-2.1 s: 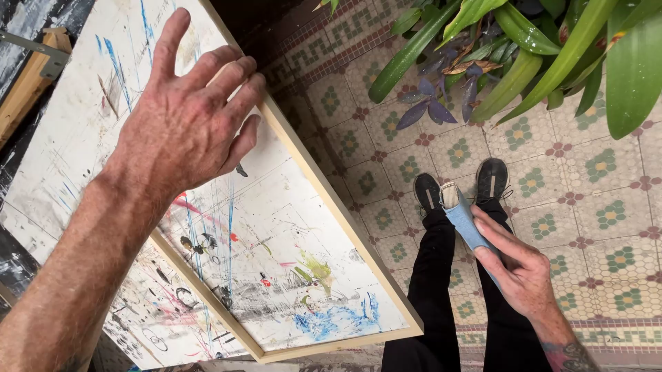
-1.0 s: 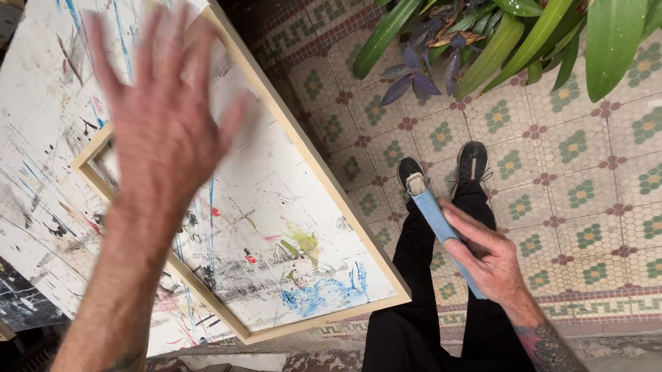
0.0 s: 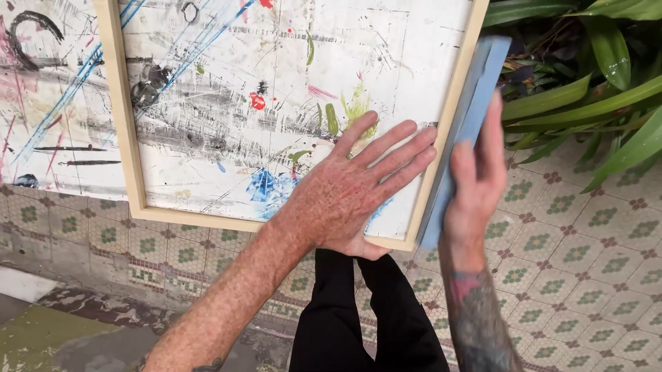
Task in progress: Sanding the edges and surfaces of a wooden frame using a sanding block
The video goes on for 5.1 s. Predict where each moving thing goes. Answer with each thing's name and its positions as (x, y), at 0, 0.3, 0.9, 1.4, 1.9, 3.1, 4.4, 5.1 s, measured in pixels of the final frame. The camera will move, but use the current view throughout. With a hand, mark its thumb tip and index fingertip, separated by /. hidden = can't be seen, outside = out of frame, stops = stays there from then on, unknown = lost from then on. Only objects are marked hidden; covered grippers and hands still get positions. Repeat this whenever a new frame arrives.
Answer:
light wooden rectangular frame: (290, 62) (280, 67) (283, 70) (284, 67) (284, 56) (279, 59) (256, 91) (302, 143)
blue sanding block: (465, 143) (467, 122) (425, 236) (445, 172) (464, 99) outside (418, 292) (499, 344)
left hand: (384, 258)/(434, 148) (380, 260)/(427, 148) (376, 254)/(424, 145) (378, 253)/(426, 146) (381, 261)/(422, 148) (371, 260)/(419, 152) unknown
right hand: (461, 139)/(498, 96) (459, 131)/(499, 90) (429, 220)/(459, 188) (442, 175)/(478, 139) (450, 108)/(478, 81) outside (422, 311)/(432, 276) (509, 363)/(509, 292)

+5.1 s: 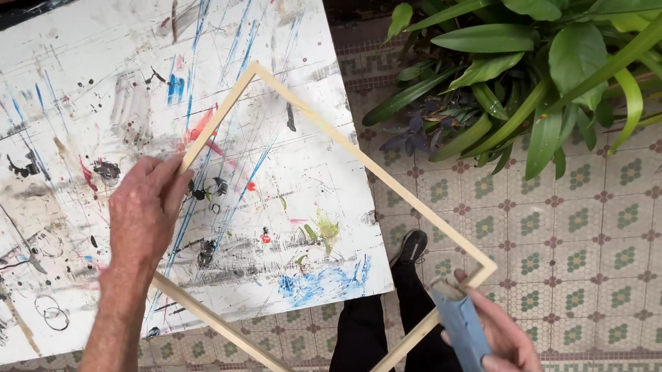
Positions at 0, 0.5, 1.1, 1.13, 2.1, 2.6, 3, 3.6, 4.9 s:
light wooden rectangular frame: (305, 232) (253, 212) (255, 210) (253, 208) (239, 198) (239, 199) (253, 198) (264, 208) (258, 200)
blue sanding block: (465, 333) (379, 177) (373, 172) (372, 169) (449, 180) (443, 288) (400, 255) (403, 272) (380, 152)
left hand: (188, 175)/(179, 157) (152, 265)/(141, 262) (153, 248)/(141, 247) (153, 250)/(141, 248) (381, 294)/(400, 247) (377, 274)/(403, 253) (391, 289)/(382, 227) (374, 291)/(373, 227) (379, 297)/(381, 228)
right hand: (474, 344)/(463, 293) (378, 180)/(350, 134) (367, 169)/(350, 127) (367, 167)/(350, 126) (463, 179)/(446, 139) (444, 279)/(435, 250) (402, 265)/(404, 231) (398, 269)/(412, 233) (375, 155)/(388, 116)

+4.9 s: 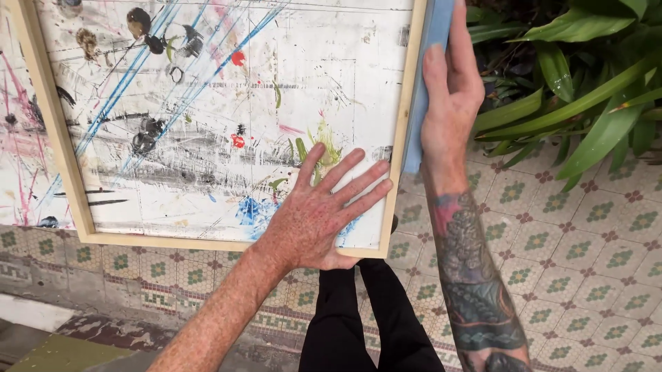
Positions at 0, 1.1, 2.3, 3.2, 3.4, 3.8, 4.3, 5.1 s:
light wooden rectangular frame: (233, 109) (246, 100) (253, 97) (233, 119) (224, 120) (235, 122) (229, 122) (235, 123)
blue sanding block: (427, 77) (410, 173) (412, 106) outside (425, 66) (441, 3) (440, 12) (428, 105)
left hand: (353, 263)/(389, 180) (356, 263)/(369, 191) (356, 256)/(363, 189) (364, 263)/(396, 175) (368, 246)/(392, 173) (365, 228)/(395, 175) (373, 213)/(397, 173) (368, 225)/(395, 175)
right hand: (425, 75)/(455, 31) (399, 183)/(419, 144) (408, 131)/(422, 87) (442, 6)/outside (428, 47)/(457, 9) (437, 19)/outside (438, 25)/outside (428, 85)/(455, 50)

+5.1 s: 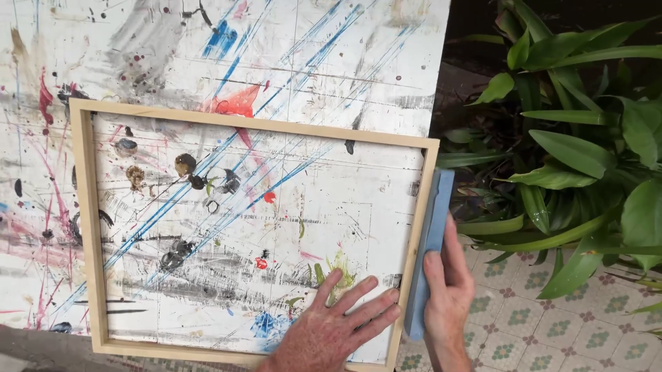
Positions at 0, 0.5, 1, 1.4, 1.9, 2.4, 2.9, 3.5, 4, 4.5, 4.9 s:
light wooden rectangular frame: (251, 238) (261, 240) (278, 234) (299, 242) (307, 243) (309, 239) (324, 240) (265, 270) (242, 282) (248, 291) (246, 283)
blue sanding block: (429, 253) (448, 144) (437, 160) (429, 182) (435, 163) (432, 152) (426, 212) (405, 351) (407, 348) (416, 303) (419, 298)
left hand: (367, 347)/(396, 306) outside/(398, 306) outside/(392, 303) outside/(388, 302) outside/(380, 300) (363, 367)/(381, 298) (366, 366)/(384, 297) outside/(399, 301) (365, 363)/(398, 299) stops
right hand: (431, 240)/(453, 206) (443, 168)/(466, 129) (440, 165)/(457, 129) (428, 201)/(445, 165) (430, 180)/(448, 145) (425, 177)/(448, 144) (413, 235)/(439, 203) (405, 352)/(423, 310) (407, 355)/(432, 311) (411, 335)/(438, 290) (414, 329)/(439, 290)

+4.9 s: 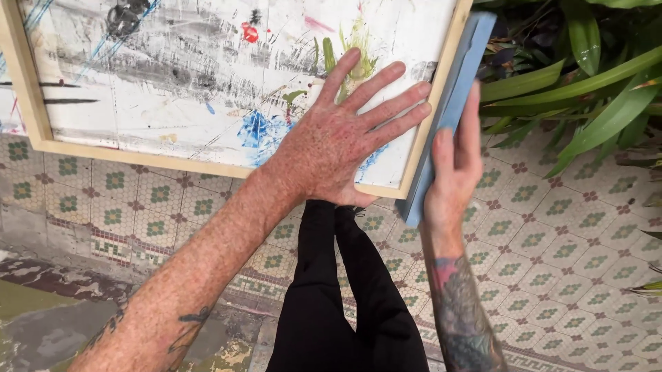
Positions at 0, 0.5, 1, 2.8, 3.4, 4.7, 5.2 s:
light wooden rectangular frame: (233, 36) (228, 3) outside (378, 4) (378, 4) outside outside
blue sanding block: (448, 118) outside outside (457, 260) (450, 262) (436, 171) outside
right hand: (438, 150)/(471, 112) outside outside (458, 267)/(466, 240) (450, 266)/(462, 239) (442, 174)/(458, 142) (485, 27)/outside

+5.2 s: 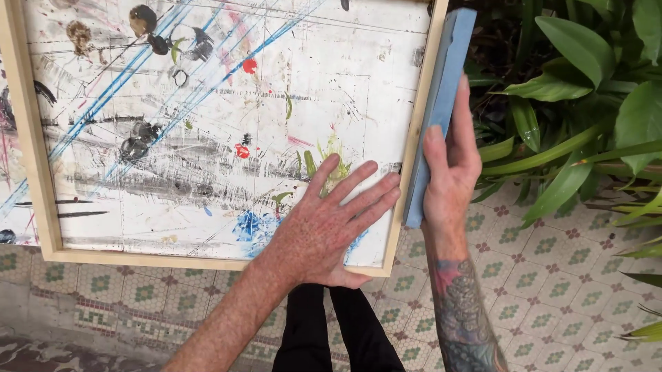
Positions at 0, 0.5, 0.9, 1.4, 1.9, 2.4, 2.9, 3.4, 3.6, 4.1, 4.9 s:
blue sanding block: (439, 119) (437, 84) (443, 98) (434, 91) (433, 78) (445, 57) (450, 26) (446, 33) (404, 227) (398, 258) (437, 56)
right hand: (429, 149)/(460, 105) (428, 87)/(461, 41) (435, 123)/(465, 81) (431, 95)/(469, 50) (428, 62)/(448, 37) (447, 72)/(476, 31) (446, 26)/outside (431, 53)/outside (394, 224)/(418, 188) (397, 251)/(425, 215) (426, 42)/outside

